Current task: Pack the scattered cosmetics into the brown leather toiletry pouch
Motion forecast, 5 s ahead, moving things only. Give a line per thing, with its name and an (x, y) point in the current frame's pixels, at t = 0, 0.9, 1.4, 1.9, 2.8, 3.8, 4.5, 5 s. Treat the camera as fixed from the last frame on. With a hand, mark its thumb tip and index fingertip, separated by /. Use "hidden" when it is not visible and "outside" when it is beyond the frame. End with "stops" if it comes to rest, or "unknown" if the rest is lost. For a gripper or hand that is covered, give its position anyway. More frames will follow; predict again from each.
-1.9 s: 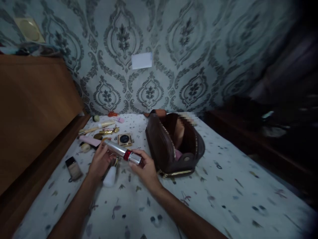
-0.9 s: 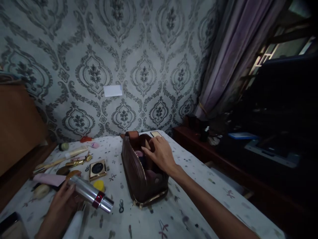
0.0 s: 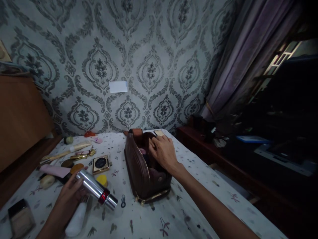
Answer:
silver bottle with red band: (97, 189) (98, 189) (104, 188) (122, 192) (170, 176) (192, 205) (104, 214) (73, 220)
flat peach tube: (151, 144) (152, 143) (152, 152) stops
left hand: (86, 176)/(86, 167) (86, 178)/(86, 169) (91, 173)/(92, 167) (108, 171)/(106, 165) (136, 173)/(130, 167) (162, 237)/(155, 203) (87, 199)/(95, 195) (51, 199)/(62, 197)
right hand: (150, 142)/(152, 146) (151, 143)/(154, 144) (131, 204)/(125, 199) (164, 158)/(159, 159) (186, 181)/(179, 174) (199, 187)/(192, 177) outside outside

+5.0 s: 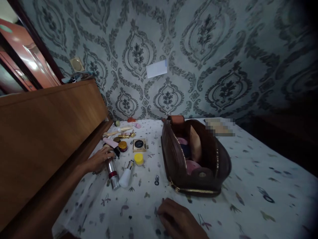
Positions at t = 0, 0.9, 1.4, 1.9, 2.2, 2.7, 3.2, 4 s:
red jar with gold lid: (123, 146) (125, 145) (147, 153) (172, 199) (178, 157) (191, 170) (177, 177) (170, 175)
left hand: (109, 159)/(114, 161) (129, 148)/(127, 138) (145, 152)/(150, 143) (174, 220)/(189, 189) (186, 168)/(188, 145) (192, 183)/(203, 152) (182, 192)/(169, 153) (172, 188)/(169, 159)
right hand: (162, 214)/(160, 221) (167, 216)/(162, 217) (167, 208)/(166, 215) (191, 217)/(171, 180) (202, 214)/(183, 196) (207, 191)/(201, 164) (190, 181)/(181, 167) (187, 182)/(179, 161)

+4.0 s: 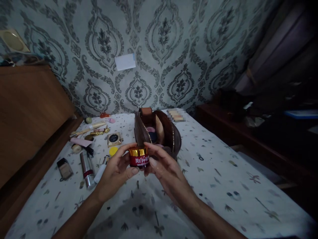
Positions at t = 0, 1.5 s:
red jar with gold lid: (139, 157) (148, 140)
left hand: (139, 167)/(137, 144) (145, 145)/(137, 127)
right hand: (150, 158)/(145, 144) (149, 140)/(140, 127)

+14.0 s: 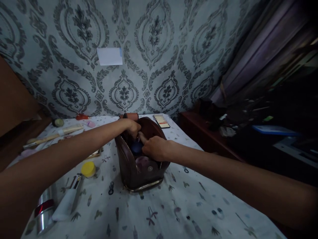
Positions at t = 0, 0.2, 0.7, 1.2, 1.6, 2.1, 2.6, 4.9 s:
flat peach tube: (143, 138) (142, 138) (144, 140) (147, 143) stops
left hand: (132, 141)/(134, 139) (132, 142)/(135, 139) (132, 143)/(137, 139) (134, 141)/(137, 139) (135, 141)/(139, 137) (137, 125)/(142, 120) (74, 137)/(79, 135) unknown
right hand: (149, 152)/(149, 153) (151, 152)/(150, 154) (153, 143)/(152, 148) (175, 148)/(173, 153) (173, 151)/(171, 155) (148, 139)/(147, 143) (118, 187)/(117, 197) (101, 201)/(95, 198)

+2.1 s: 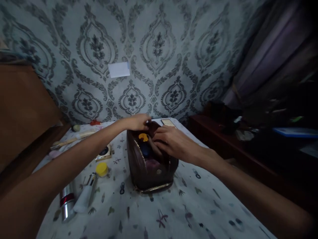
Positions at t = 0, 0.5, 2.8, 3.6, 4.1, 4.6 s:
cream tube with white cap: (86, 135) hidden hidden (176, 124) (156, 127) (148, 134)
left hand: (145, 129)/(149, 125) (90, 140)/(94, 138) unknown
right hand: (155, 141)/(155, 145) (128, 180)/(127, 190) (114, 195)/(109, 193) (181, 117)/(185, 101) (158, 124)/(159, 109) (150, 133)/(149, 117)

